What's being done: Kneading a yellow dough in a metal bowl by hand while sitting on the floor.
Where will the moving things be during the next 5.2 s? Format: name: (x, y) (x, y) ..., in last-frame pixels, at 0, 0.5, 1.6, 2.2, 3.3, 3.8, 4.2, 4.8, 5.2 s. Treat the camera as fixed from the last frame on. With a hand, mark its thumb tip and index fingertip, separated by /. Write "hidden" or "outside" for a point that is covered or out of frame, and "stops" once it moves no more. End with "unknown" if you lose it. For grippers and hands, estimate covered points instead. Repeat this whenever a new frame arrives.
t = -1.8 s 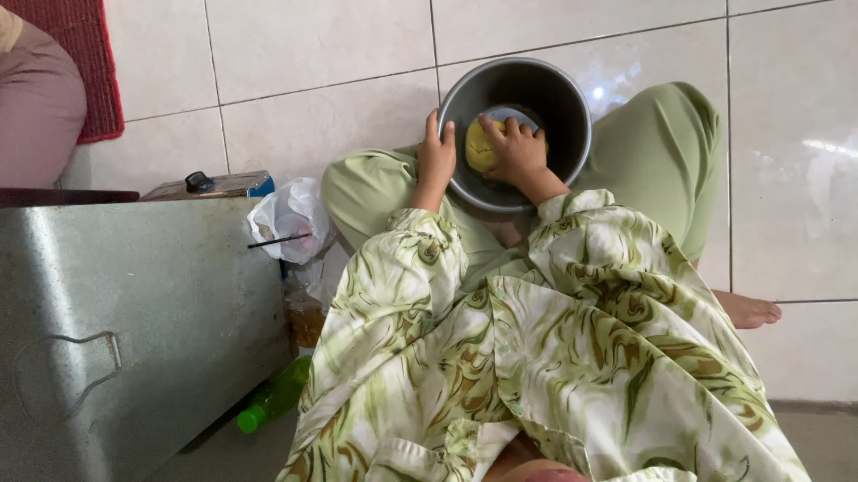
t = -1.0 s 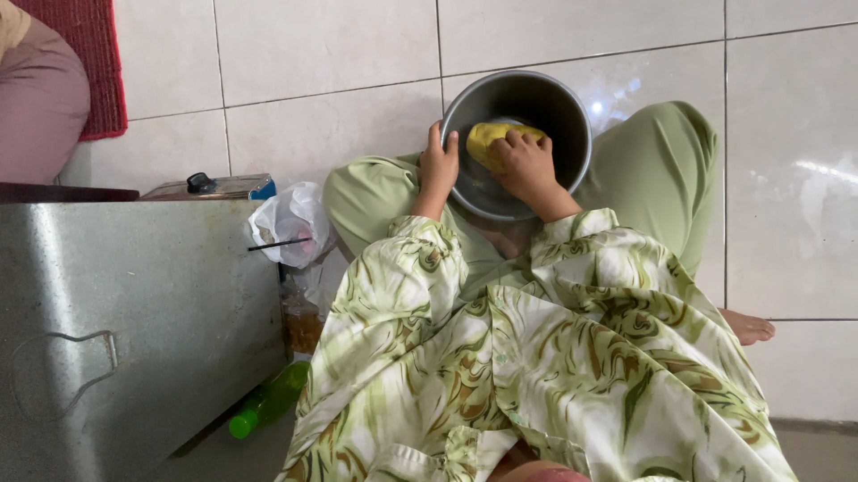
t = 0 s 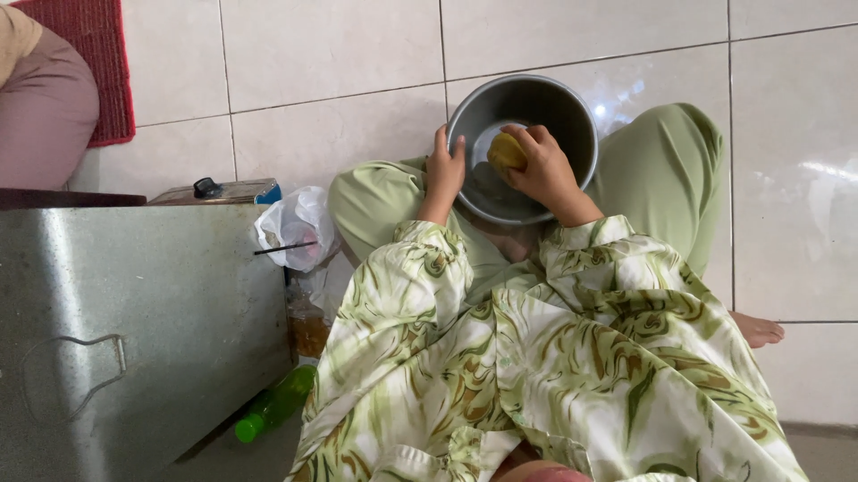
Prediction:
yellow dough: (509, 151) (509, 159) (509, 139) (518, 162) (529, 145) (505, 175) (496, 159) (486, 162) (498, 162)
right hand: (511, 174)/(506, 126) (497, 177)/(513, 150) (502, 147)/(520, 116) (499, 176)/(520, 145) (508, 163)/(510, 138) (500, 207)/(492, 172) (467, 176)/(479, 154) (506, 184)/(490, 132) (513, 188)/(509, 137)

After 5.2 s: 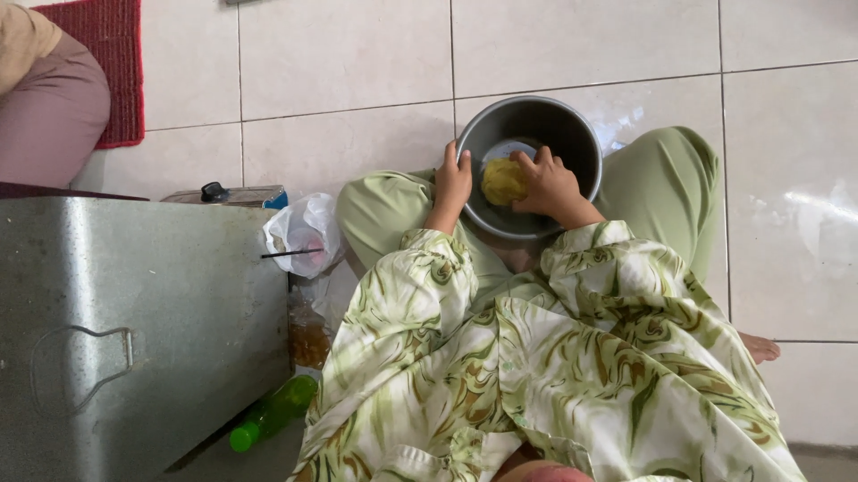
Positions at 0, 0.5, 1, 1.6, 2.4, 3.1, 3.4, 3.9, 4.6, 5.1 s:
left hand: (466, 151)/(460, 141) (466, 153)/(461, 144) (466, 156)/(459, 146) (465, 154)/(460, 145) (463, 156)/(458, 147) (466, 153)/(461, 143) (464, 153)/(459, 144) (465, 148)/(456, 127) (529, 202)/(535, 167) (521, 198)/(528, 164)
right hand: (519, 207)/(516, 157) (488, 210)/(485, 172) (516, 165)/(535, 146) (501, 200)/(503, 140) (510, 205)/(511, 154) (495, 177)/(494, 156) (503, 153)/(513, 150) (511, 153)/(517, 156) (551, 149)/(559, 134) (550, 152)/(557, 138)

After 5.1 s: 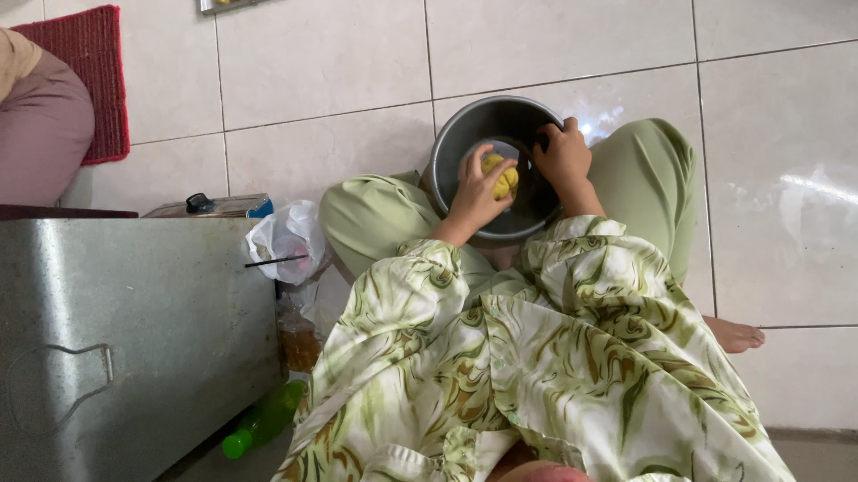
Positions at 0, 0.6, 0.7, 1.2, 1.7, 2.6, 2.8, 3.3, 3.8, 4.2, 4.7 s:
yellow dough: (497, 175) (502, 174) (497, 172) (500, 176) (504, 166) (494, 181) (493, 182) (490, 150) (496, 180) (482, 172) (488, 160)
left hand: (509, 195)/(515, 161) (516, 164)/(507, 145) (508, 156)/(495, 141) (489, 201)/(493, 159) (497, 176)/(496, 144) (457, 153)/(463, 135) (446, 151)/(441, 117) (444, 149)/(441, 119) (444, 153)/(438, 124) stops
right hand: (537, 147)/(544, 133) (541, 146)/(549, 134) (541, 145)/(547, 132) (537, 145)/(542, 132) (539, 149)/(545, 137) (484, 208)/(480, 172) (489, 214)/(475, 168) (473, 169)/(489, 134) (493, 201)/(474, 176) (479, 196)/(477, 152) (489, 184)/(505, 151)

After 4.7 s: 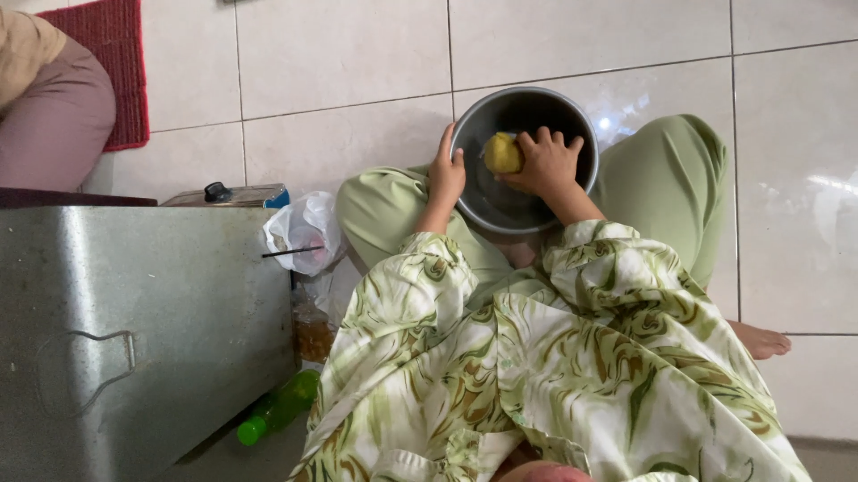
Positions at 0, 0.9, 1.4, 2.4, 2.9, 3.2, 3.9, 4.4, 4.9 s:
yellow dough: (507, 154) (508, 140) (493, 164) (504, 159) (494, 173) (498, 156) (512, 155) (515, 167) (522, 149)
right hand: (507, 178)/(524, 144) (510, 166)/(514, 117) (496, 199)/(491, 145) (514, 186)/(510, 145) (498, 200)/(500, 147) (497, 180)/(508, 134) (513, 178)/(526, 134) (503, 186)/(513, 155) (517, 140)/(539, 124)

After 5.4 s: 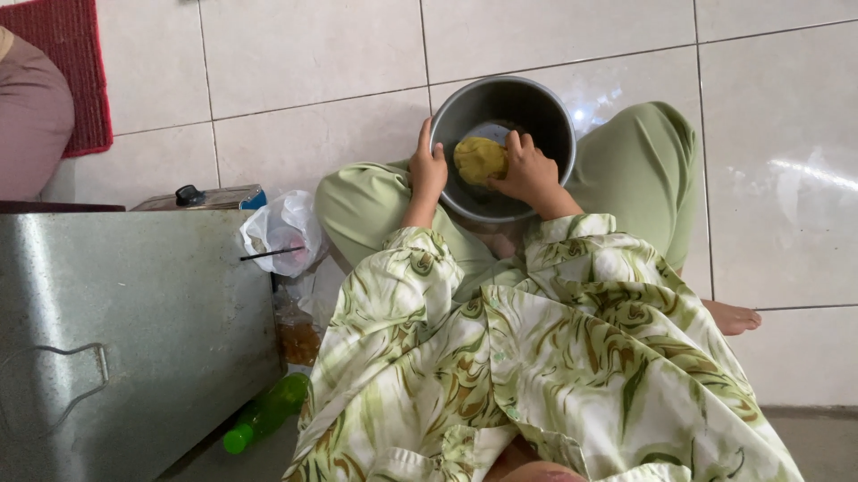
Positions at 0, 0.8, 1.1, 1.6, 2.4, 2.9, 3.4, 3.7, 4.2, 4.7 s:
yellow dough: (481, 161) (486, 159) (484, 158) (481, 160) (483, 161) (493, 171) (487, 170) (488, 166) (486, 158) (500, 146)
right hand: (493, 180)/(511, 149) (485, 182)/(500, 138) (482, 179)/(487, 127) (486, 191)/(487, 140) (474, 170)/(478, 133) (488, 185)/(500, 134) (478, 170)/(491, 137) (477, 161)/(493, 128) (473, 182)/(479, 143) (495, 138)/(505, 115)

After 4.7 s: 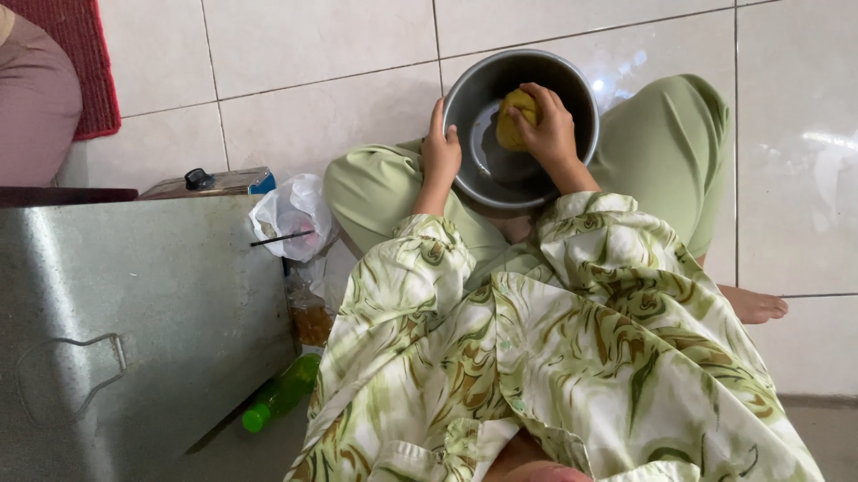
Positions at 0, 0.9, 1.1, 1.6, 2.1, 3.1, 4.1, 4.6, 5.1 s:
yellow dough: (517, 120) (494, 145) (493, 141) (506, 155) (506, 138) (510, 111) (495, 128) (505, 135) (500, 125)
left hand: (451, 131)/(442, 98) (453, 133)/(445, 99) (456, 134)/(448, 98) (456, 132)/(450, 98) (455, 137)/(445, 103) (461, 132)/(456, 96) (508, 127)/(498, 85) (523, 154)/(521, 120) (517, 125)/(503, 104)
right hand: (512, 112)/(524, 86) (483, 139)/(501, 102) (489, 147)/(490, 106) (502, 173)/(509, 130) (509, 149)/(517, 123) (498, 134)/(501, 115) (558, 103)/(576, 69) stops

